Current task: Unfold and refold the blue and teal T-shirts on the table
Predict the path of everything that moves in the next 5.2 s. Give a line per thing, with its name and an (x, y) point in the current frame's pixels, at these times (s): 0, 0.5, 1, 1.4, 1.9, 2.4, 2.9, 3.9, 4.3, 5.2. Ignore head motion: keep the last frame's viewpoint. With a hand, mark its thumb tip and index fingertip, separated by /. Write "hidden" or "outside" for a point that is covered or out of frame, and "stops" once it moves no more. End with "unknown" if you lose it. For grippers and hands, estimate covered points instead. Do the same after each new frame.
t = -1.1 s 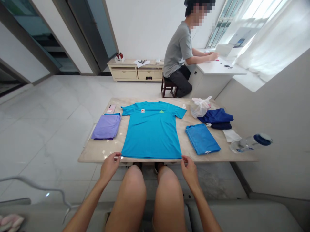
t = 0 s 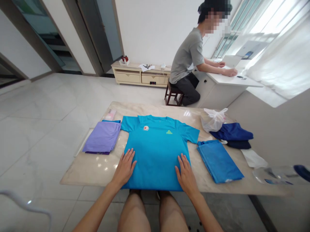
teal T-shirt: (155, 155) (156, 156) (155, 168) (155, 162) (155, 175) (156, 174) (149, 175) (151, 164) (150, 166) (157, 163)
left hand: (135, 162)/(135, 152) (137, 158)/(136, 147) (136, 160)/(136, 151) (139, 147)/(139, 138) (134, 173)/(134, 163) (128, 156)/(124, 146) (117, 166)/(111, 158) (135, 148)/(134, 139) (125, 161)/(127, 152) (127, 163)/(129, 153)
right hand: (177, 168)/(178, 158) (175, 163)/(178, 153) (174, 165)/(176, 156) (174, 150)/(176, 142) (178, 175)/(178, 170) (187, 156)/(192, 149) (188, 166)/(196, 160) (174, 150)/(178, 142) (182, 164)/(182, 159) (193, 148)/(195, 150)

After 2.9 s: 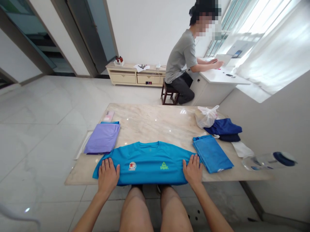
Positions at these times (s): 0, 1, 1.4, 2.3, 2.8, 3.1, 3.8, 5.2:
teal T-shirt: (149, 170) (151, 160) (150, 162) (155, 159) (154, 159) (153, 159) (151, 159) (150, 159)
left hand: (119, 164)/(112, 157) (135, 147)/(133, 138) (126, 159)/(127, 151) (128, 161)/(130, 151) (127, 160)/(129, 151) (127, 160)/(129, 151) (128, 160)/(129, 151) (125, 161)/(128, 151)
right hand: (185, 160)/(192, 153) (171, 146)/(175, 138) (179, 158)/(179, 154) (189, 143)/(190, 144) unknown

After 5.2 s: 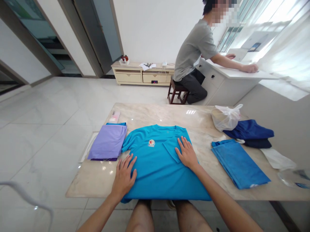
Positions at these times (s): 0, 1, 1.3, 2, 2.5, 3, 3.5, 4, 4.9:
teal T-shirt: (161, 166) (162, 166) (162, 166) (162, 166) (162, 166) (162, 166) (162, 166) (162, 165) (169, 169)
left hand: (133, 168)/(137, 157) (134, 167)/(136, 156) (133, 167)/(136, 156) (133, 168)/(137, 156) (134, 168)/(137, 156) (133, 168)/(136, 156) (141, 172)/(142, 164) (134, 144)/(131, 140) (138, 145)/(131, 142)
right hand: (175, 148)/(177, 138) (197, 160)/(197, 153) (197, 160)/(197, 152) (198, 162)/(197, 153) (198, 162)/(198, 153) (198, 161)/(197, 153) (197, 163)/(197, 155) (206, 164)/(205, 159) (207, 164)/(205, 160)

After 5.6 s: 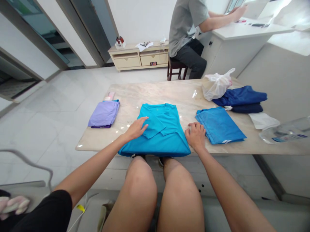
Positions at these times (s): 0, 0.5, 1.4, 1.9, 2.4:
teal T-shirt: (157, 132) (150, 132) (152, 105) (147, 116) (133, 123)
left hand: (148, 125)/(150, 118) (136, 123)/(136, 118) (132, 75)/(131, 76) (127, 123)/(128, 124) (131, 179)/(139, 177)

